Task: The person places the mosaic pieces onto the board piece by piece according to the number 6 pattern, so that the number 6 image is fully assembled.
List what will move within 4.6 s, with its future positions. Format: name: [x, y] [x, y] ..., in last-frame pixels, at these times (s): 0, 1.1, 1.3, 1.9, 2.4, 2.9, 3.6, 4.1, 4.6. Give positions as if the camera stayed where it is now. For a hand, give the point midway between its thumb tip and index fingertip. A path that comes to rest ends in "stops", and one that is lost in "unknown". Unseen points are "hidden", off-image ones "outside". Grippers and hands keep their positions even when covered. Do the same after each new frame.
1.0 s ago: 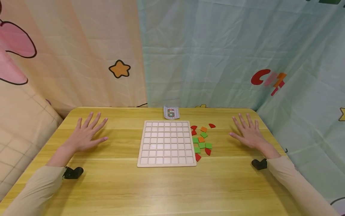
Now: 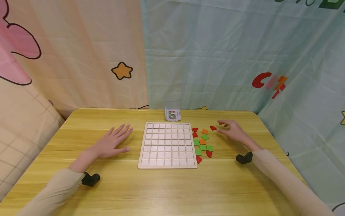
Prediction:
red quarter-circle tile: [213, 128] [213, 128] [213, 128] [212, 127] [211, 127] [204, 126] [193, 127] [184, 127] [178, 128]
left hand: [129, 140] [142, 152] [142, 152] unknown
right hand: [216, 126] [209, 128] [209, 129] [209, 129] [207, 128] [201, 127] [189, 128] [179, 129] [173, 131]

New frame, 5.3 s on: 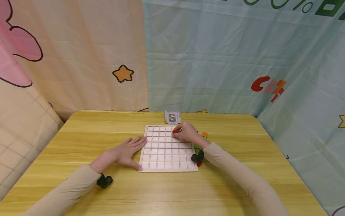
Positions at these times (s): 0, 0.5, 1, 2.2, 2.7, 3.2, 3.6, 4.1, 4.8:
orange square tile: [205, 134] [205, 134] [205, 134] [205, 134] [204, 134] [204, 134] [203, 134] [202, 133] [192, 131]
right hand: [170, 135] [170, 135] [177, 132] [202, 133] [202, 134] [203, 135] [203, 135] [201, 134] [191, 133]

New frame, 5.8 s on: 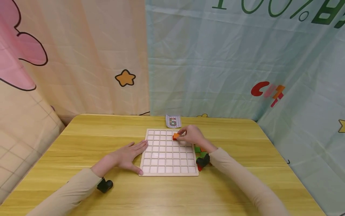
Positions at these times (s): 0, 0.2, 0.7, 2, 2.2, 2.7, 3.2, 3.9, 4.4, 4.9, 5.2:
right hand: [175, 138] [172, 138] [168, 138] [170, 138] [173, 137] [185, 138] [191, 148] [198, 167] [200, 169] [200, 169] [200, 165]

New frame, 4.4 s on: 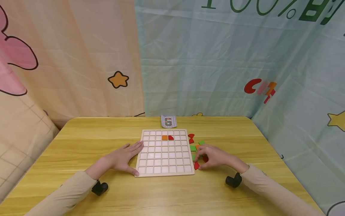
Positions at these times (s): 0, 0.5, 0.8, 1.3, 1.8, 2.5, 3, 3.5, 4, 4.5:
red quarter-circle tile: [196, 166] [197, 166] [196, 162] [187, 150] [177, 143] [164, 138] [159, 137] stops
right hand: [196, 167] [196, 167] [195, 164] [186, 153] [176, 146] [162, 140] [157, 138] stops

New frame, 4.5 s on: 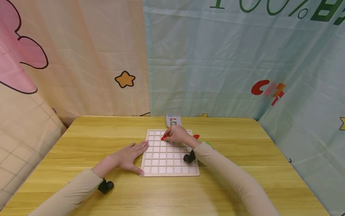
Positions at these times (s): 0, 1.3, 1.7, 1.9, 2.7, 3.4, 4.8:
green square tile: [207, 144] [207, 144] [207, 144] [207, 144] [208, 144] [208, 141] [182, 141]
right hand: [162, 139] [188, 136] [199, 143] [204, 144] [206, 146] [207, 143] [179, 143]

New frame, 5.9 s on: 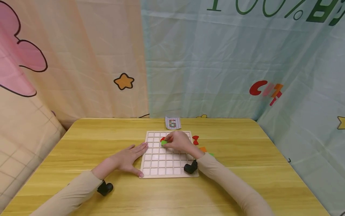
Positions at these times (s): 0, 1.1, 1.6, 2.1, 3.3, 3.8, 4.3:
right hand: [162, 145] [161, 145] [171, 142] [185, 143] [204, 150] stops

